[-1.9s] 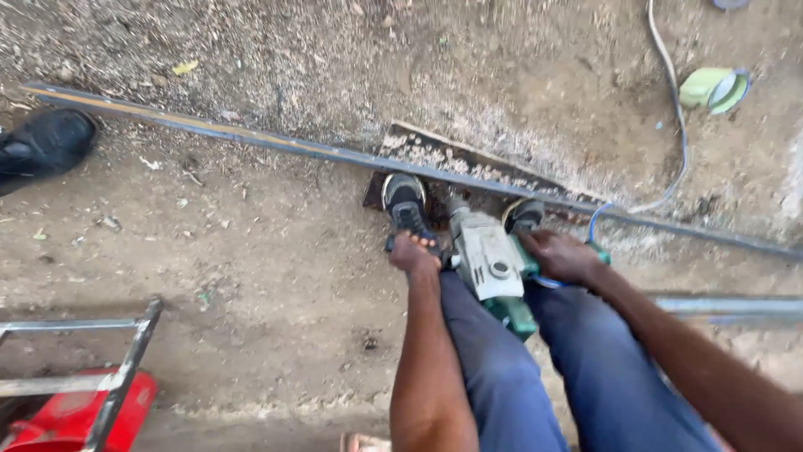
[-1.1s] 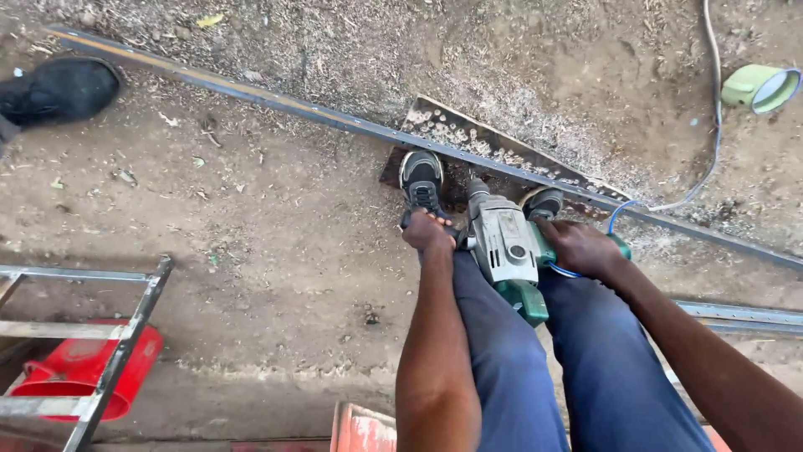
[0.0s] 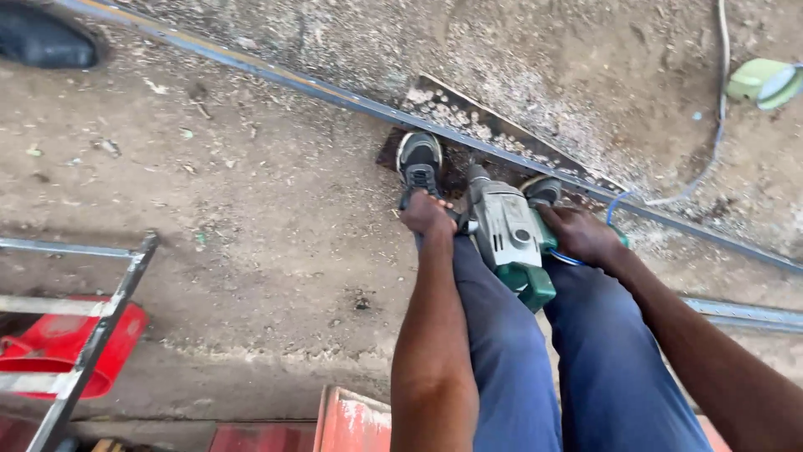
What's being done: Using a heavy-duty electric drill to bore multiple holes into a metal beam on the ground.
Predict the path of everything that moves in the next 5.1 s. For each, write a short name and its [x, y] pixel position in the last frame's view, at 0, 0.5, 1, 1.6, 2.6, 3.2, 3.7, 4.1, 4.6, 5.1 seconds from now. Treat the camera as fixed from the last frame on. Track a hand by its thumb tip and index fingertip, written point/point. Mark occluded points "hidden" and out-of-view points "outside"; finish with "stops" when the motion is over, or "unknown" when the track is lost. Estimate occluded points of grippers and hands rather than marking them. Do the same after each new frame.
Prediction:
grey and green electric drill: [507, 229] [475, 232] [490, 235] [494, 230] [504, 221] [532, 267] [489, 224] [481, 211] [482, 221] [482, 218]
left hand: [411, 201]/[419, 199] [393, 204]/[397, 206] [403, 206]/[409, 208] [427, 189]/[439, 193] [421, 189]/[424, 192] [433, 222]/[433, 228] [397, 175]/[397, 177] [392, 164]/[396, 168] [403, 168]/[397, 170] [400, 169]/[397, 171]
right hand: [546, 244]/[538, 206] [529, 243]/[519, 223] [546, 244]/[536, 214] [561, 241]/[542, 209] [557, 229]/[538, 199] [580, 277]/[561, 235] [521, 230]/[512, 199] [530, 220]/[503, 183] [524, 234]/[507, 198] [526, 230]/[514, 192]

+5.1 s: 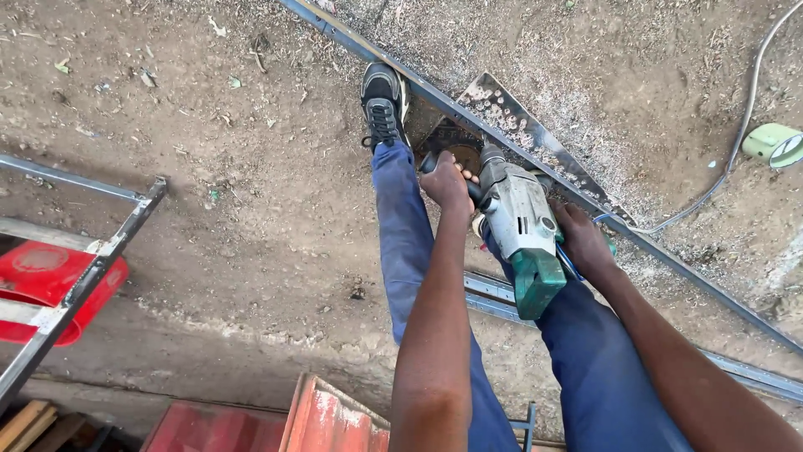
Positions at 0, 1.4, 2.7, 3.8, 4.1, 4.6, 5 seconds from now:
grey and green electric drill: [521, 220] [508, 227] [487, 210] [480, 203] [487, 201] [490, 197] [497, 201]
left hand: [453, 160]/[448, 162] [439, 166]/[435, 169] [417, 147]/[417, 153] [430, 162]/[422, 157] [428, 172]/[421, 164] [418, 177]/[416, 167] [412, 181]/[409, 172]
right hand: [558, 238]/[552, 201] [545, 243]/[539, 210] [526, 228]/[526, 192] [522, 222]/[524, 186] [529, 222]/[530, 187] stops

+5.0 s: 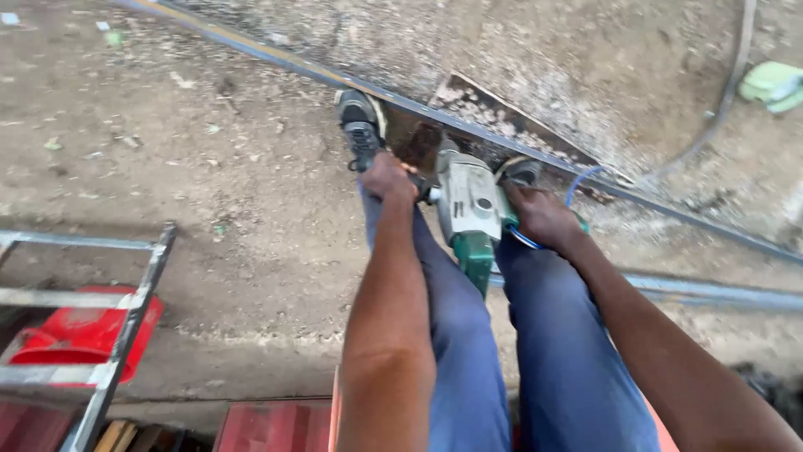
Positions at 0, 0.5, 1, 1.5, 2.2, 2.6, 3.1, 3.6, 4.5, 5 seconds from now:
grey and green electric drill: [472, 203] [466, 200] [465, 205] [464, 199] [452, 204] [472, 195] [464, 200] [464, 201] [484, 223] [474, 232]
left hand: [387, 197]/[384, 187] [377, 192]/[372, 186] [395, 188]/[390, 183] [394, 171]/[394, 171] [389, 189]/[384, 188] [396, 178]/[391, 181] [389, 189]/[383, 190] [390, 182]/[385, 180] [383, 173]/[400, 181] [391, 190]/[392, 193]
right hand: [509, 223]/[507, 186] [509, 221]/[503, 181] [503, 228]/[500, 188] [506, 223]/[499, 183] [489, 227]/[484, 189] [514, 223]/[507, 181] [503, 221]/[498, 182] [501, 224]/[498, 184] [522, 233]/[509, 203] [520, 237]/[502, 204]

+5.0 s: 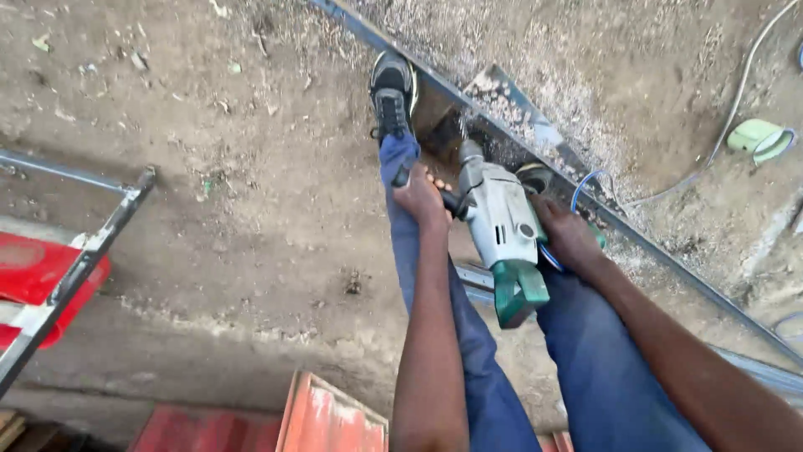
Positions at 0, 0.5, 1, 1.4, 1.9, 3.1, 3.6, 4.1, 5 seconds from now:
grey and green electric drill: [502, 223] [509, 215] [503, 210] [501, 210] [489, 208] [473, 203] [479, 196] [476, 205] [484, 202]
left hand: [424, 166]/[424, 169] [432, 158]/[428, 161] [429, 151]/[427, 153] [425, 152]/[424, 152] [403, 155]/[406, 160] [399, 137]/[398, 144] [402, 139]/[402, 142] [385, 181]/[399, 169] [387, 173]/[395, 156]
right hand: [544, 236]/[532, 200] [538, 227]/[530, 195] [535, 223]/[530, 191] [534, 226]/[528, 192] [535, 223]/[524, 189] [531, 217]/[524, 188] [531, 216]/[525, 189] [527, 215]/[526, 177] [535, 217]/[530, 172]

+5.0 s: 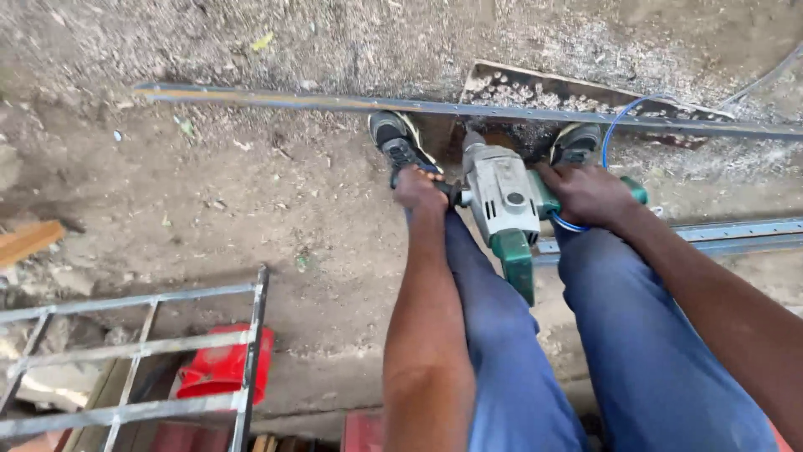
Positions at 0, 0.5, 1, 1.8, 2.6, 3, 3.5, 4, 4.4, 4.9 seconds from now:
grey and green electric drill: [503, 198] [493, 192] [499, 188] [486, 193] [486, 199] [491, 191] [500, 186] [497, 192] [512, 183] [503, 182]
left hand: [409, 203]/[412, 181] [413, 206]/[408, 187] [405, 168]/[407, 170] [413, 203]/[412, 186] [398, 190]/[404, 184] [428, 200]/[426, 187] [437, 187]/[419, 181] [410, 187]/[403, 189] [429, 188]/[421, 181] [421, 197]/[416, 189]

